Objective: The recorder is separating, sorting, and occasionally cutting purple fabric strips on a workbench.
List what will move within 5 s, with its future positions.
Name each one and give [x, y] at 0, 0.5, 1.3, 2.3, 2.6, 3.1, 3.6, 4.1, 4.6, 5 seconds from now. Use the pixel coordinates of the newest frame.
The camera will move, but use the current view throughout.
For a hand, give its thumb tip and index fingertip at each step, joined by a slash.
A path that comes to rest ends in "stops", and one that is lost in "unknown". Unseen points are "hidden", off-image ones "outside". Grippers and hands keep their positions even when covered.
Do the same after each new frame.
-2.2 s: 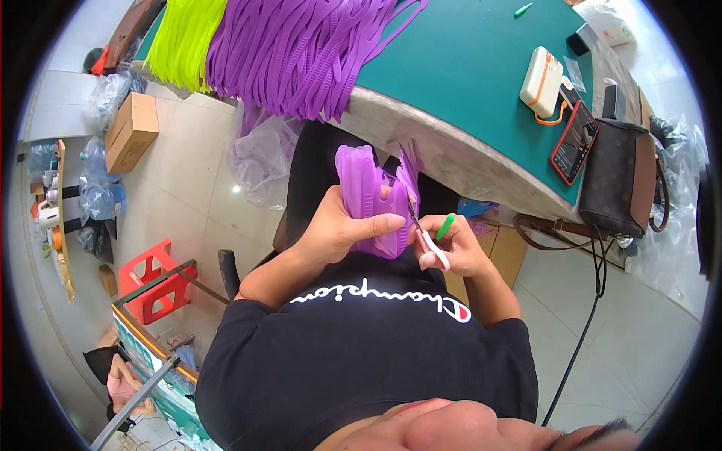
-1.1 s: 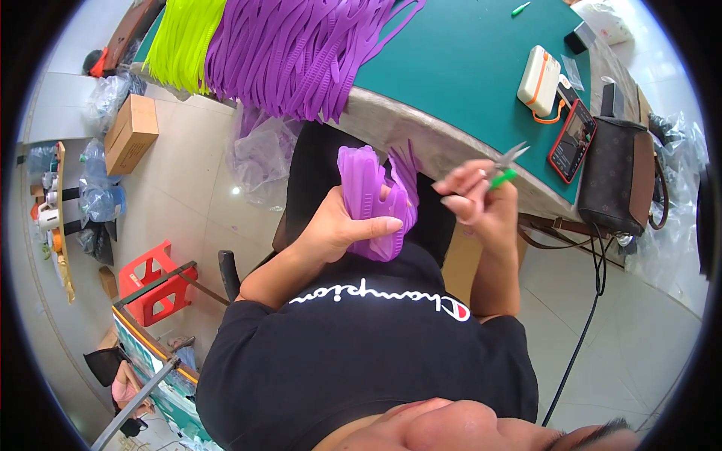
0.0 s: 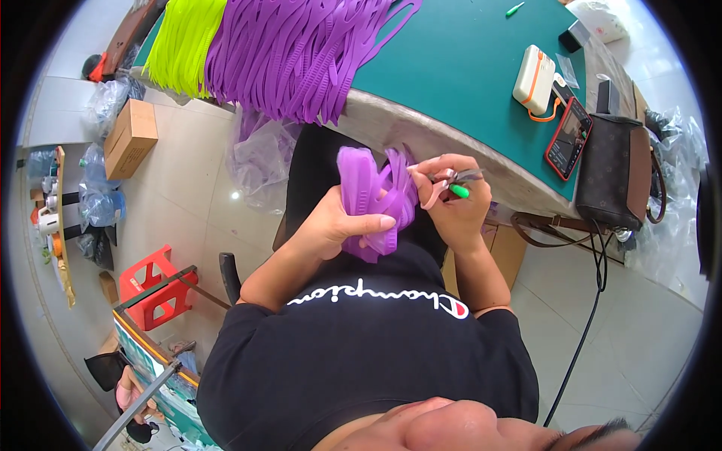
bundle of purple strips: [377, 205] [375, 205] [368, 203] [374, 201] [396, 180] [397, 183] [372, 200] stops
green and pink scissors: [450, 183] [455, 177] [478, 167] [510, 173] [499, 144] [491, 122] [437, 225] [421, 243] stops
left hand: [390, 220]/[389, 203] [395, 226]/[396, 211] [347, 159]/[376, 151] [343, 163]/[362, 175] [386, 170]/[392, 157] [391, 184]/[393, 161] [382, 172]/[393, 176] [389, 207]/[394, 187] [392, 216]/[398, 187] [395, 225]/[401, 196]
right hand: [417, 176]/[434, 163] [419, 185]/[433, 166] [442, 173]/[453, 159] [457, 158]/[481, 150] [436, 155]/[459, 139] [431, 154]/[450, 131] [419, 250]/[417, 226] [417, 276]/[409, 250] [414, 274]/[409, 246] [411, 273]/[406, 244]

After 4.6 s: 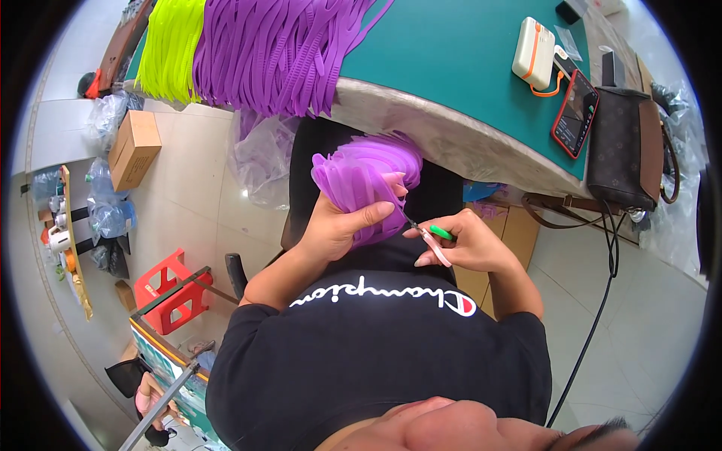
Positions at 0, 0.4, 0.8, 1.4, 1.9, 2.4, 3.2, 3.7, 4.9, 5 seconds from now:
left hand: [390, 207]/[395, 175] [394, 216]/[399, 185] [398, 221]/[401, 187] [404, 224]/[396, 178] [404, 225]/[398, 178] [404, 227]/[397, 179] [401, 231]/[391, 177] stops

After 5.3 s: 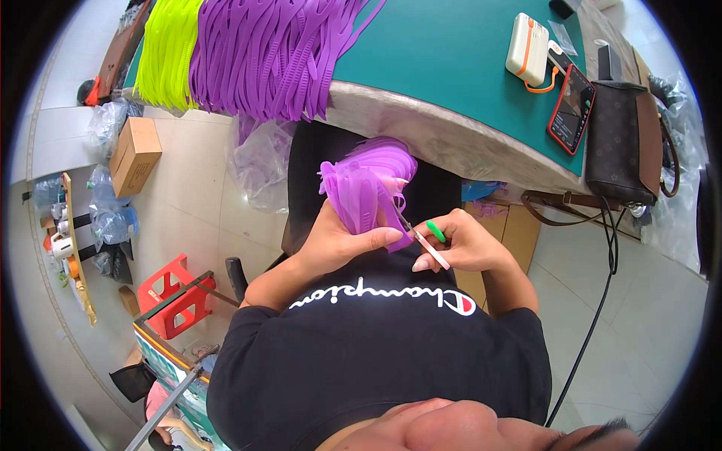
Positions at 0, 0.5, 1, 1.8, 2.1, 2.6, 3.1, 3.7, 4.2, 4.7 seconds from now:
bundle of purple strips: [364, 192] [366, 194] [369, 197] [383, 207] [374, 209] [369, 193] [375, 195] [365, 188] stops
green and pink scissors: [419, 233] [418, 233] [432, 233] [476, 151] [462, 170] [468, 166] [418, 210] [424, 212] [419, 211] [417, 210]
left hand: [396, 239]/[390, 183] [398, 240]/[394, 188] [399, 244]/[396, 190] [391, 268]/[411, 202] [390, 268]/[401, 166] [386, 195]/[388, 170] [388, 190]/[395, 210] [383, 193]/[388, 186] [389, 198]/[391, 194] [391, 202]/[393, 195]
right hand: [414, 269]/[414, 251] [412, 267]/[424, 253] [432, 266]/[425, 238] [437, 157]/[450, 148] [437, 182]/[447, 173] [423, 197]/[439, 176] [406, 226]/[406, 208] [432, 226]/[425, 200] [436, 224]/[428, 208] [432, 223]/[425, 208]

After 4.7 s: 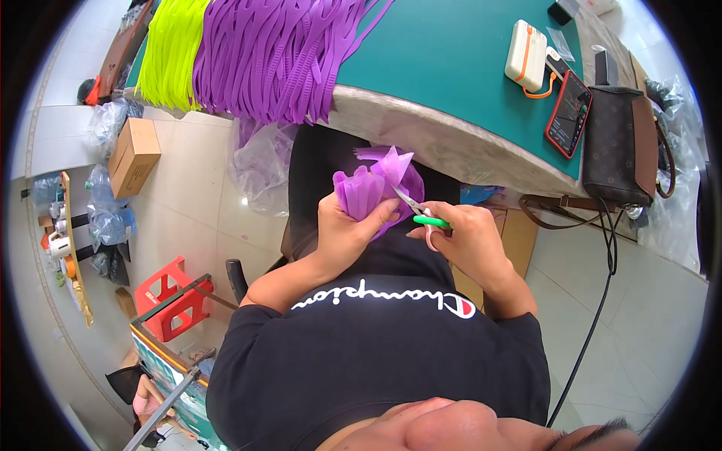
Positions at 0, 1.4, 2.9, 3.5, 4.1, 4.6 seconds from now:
bundle of purple strips: [372, 192] [400, 220] [251, 260] [287, 203] [353, 192] [365, 183]
green and pink scissors: [419, 212] [503, 77] hidden hidden outside [444, 127]
single purple strip: hidden [438, 130] [217, 83] outside [406, 55] [389, 143]
left hand: [393, 204]/[395, 197] [409, 291]/[429, 206] [200, 348]/[214, 368] [281, 149]/[276, 130] [399, 170]/[403, 164] [381, 152]/[395, 154]
right hand: [433, 225]/[426, 210] [467, 83]/[482, 81] unknown

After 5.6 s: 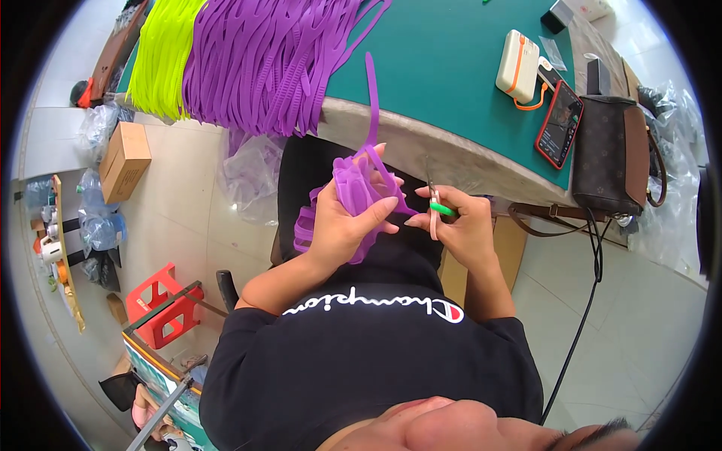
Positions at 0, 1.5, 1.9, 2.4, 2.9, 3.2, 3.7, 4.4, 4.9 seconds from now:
green and pink scissors: [434, 206] [412, 187] [416, 231] [415, 217] stops
right hand: [414, 217]/[421, 190] [411, 192]/[415, 177] [402, 259]/[406, 245] [417, 231]/[417, 225] [420, 227]/[420, 214] stops

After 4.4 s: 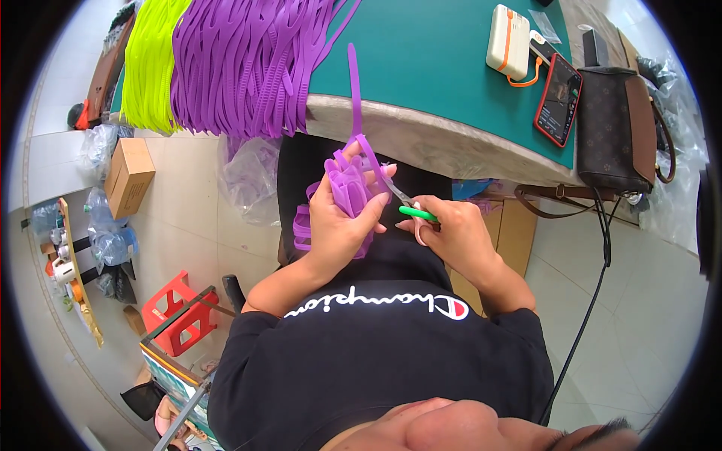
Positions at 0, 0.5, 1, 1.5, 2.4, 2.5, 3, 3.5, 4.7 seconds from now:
bundle of purple strips: [346, 197] [347, 197] [344, 198] [336, 197] [340, 197] [340, 197] [341, 197] [349, 208] [316, 210]
green and pink scissors: [410, 206] [409, 203] [447, 126] [413, 206] [412, 201] [412, 201] [422, 194] [411, 66] [329, 49]
left hand: [384, 197]/[360, 143] [387, 198]/[361, 143] [386, 201]/[359, 144] [377, 190]/[350, 144] [383, 193]/[355, 143] [383, 192]/[356, 143] [383, 194]/[354, 143] [387, 218]/[359, 147] [377, 216]/[368, 148]
right hand: [418, 222]/[418, 206] [417, 218]/[417, 204] [415, 150]/[421, 137] [427, 219]/[421, 198] [420, 216]/[429, 205] [420, 216]/[430, 205] [432, 207]/[429, 190] [408, 88]/[406, 90] [337, 61]/[351, 46]

